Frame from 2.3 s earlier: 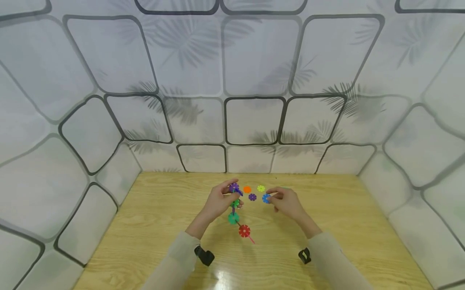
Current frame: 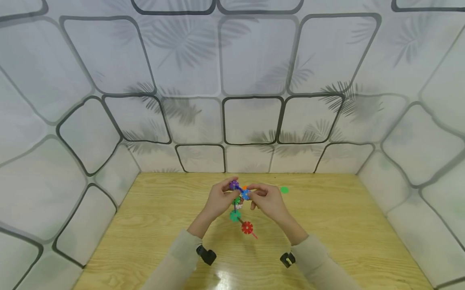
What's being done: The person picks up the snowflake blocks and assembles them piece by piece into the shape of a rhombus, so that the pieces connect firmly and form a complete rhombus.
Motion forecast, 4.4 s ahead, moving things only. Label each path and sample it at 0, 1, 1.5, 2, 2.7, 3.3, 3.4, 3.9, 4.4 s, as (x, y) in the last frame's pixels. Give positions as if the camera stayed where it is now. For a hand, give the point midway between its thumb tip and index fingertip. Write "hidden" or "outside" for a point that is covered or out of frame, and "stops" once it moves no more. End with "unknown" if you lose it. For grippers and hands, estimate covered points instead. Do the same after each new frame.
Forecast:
blue snowflake block: (246, 195) (245, 193) (246, 195) (243, 193) (240, 190) stops
left hand: (239, 184) (240, 184) (243, 192) (243, 193) (239, 188) stops
right hand: (247, 191) (247, 189) (247, 191) (265, 185) (286, 189) (289, 192) (288, 191) (284, 188) (286, 192)

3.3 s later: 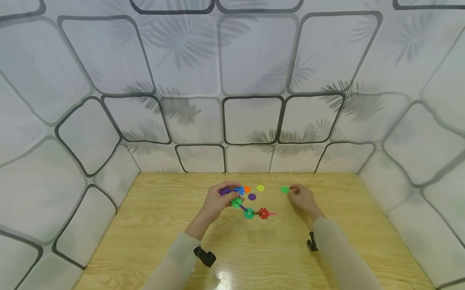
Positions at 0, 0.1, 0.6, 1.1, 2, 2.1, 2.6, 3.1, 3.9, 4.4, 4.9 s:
green snowflake block: (285, 189) (285, 190) (285, 190) (288, 191) (271, 185) (269, 185) (258, 187) (251, 189) (247, 191) stops
right hand: (290, 191) (288, 191) (285, 188) (287, 192) (273, 186) (271, 185) (259, 187) (253, 190) (249, 192) (248, 195) (249, 197)

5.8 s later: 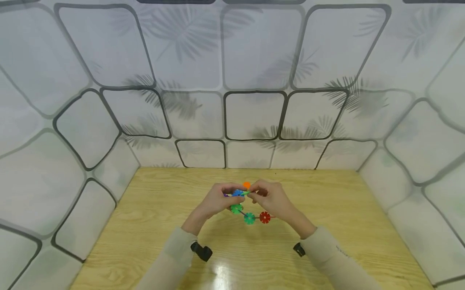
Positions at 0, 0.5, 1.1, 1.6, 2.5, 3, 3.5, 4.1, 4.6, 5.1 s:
right hand: (248, 195) (255, 190) (257, 189) (256, 190) (253, 193) (252, 194) (254, 196) (253, 190) (251, 186) (249, 186)

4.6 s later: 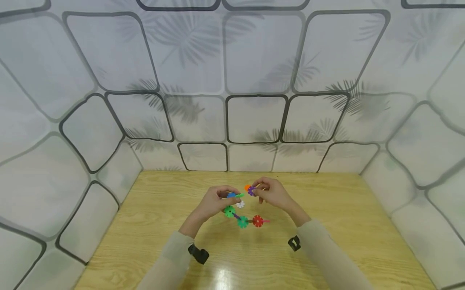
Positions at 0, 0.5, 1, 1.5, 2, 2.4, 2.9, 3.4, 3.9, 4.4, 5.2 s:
purple snowflake block: (251, 191) (250, 191) (248, 191) (247, 192) (247, 192) (247, 193) (247, 195) (244, 193) (242, 193) (239, 190) (238, 190)
right hand: (253, 189) (251, 188) (249, 189) (248, 189) (247, 190) (247, 190) (246, 192) (255, 185) (262, 186) (267, 187) (266, 187)

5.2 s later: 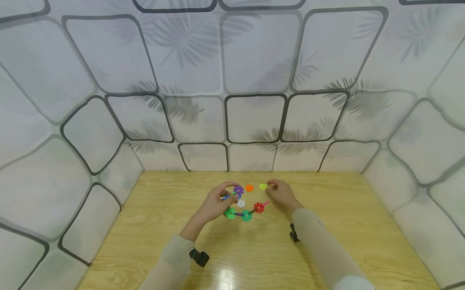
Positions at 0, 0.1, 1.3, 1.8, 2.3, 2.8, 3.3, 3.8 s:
yellow snowflake block: (263, 186) (263, 186) (261, 188) (259, 183) (254, 183) (250, 185) (246, 188) (245, 188)
right hand: (266, 187) (265, 186) (263, 188) (261, 183) (256, 184) (252, 187) (248, 188) (247, 189)

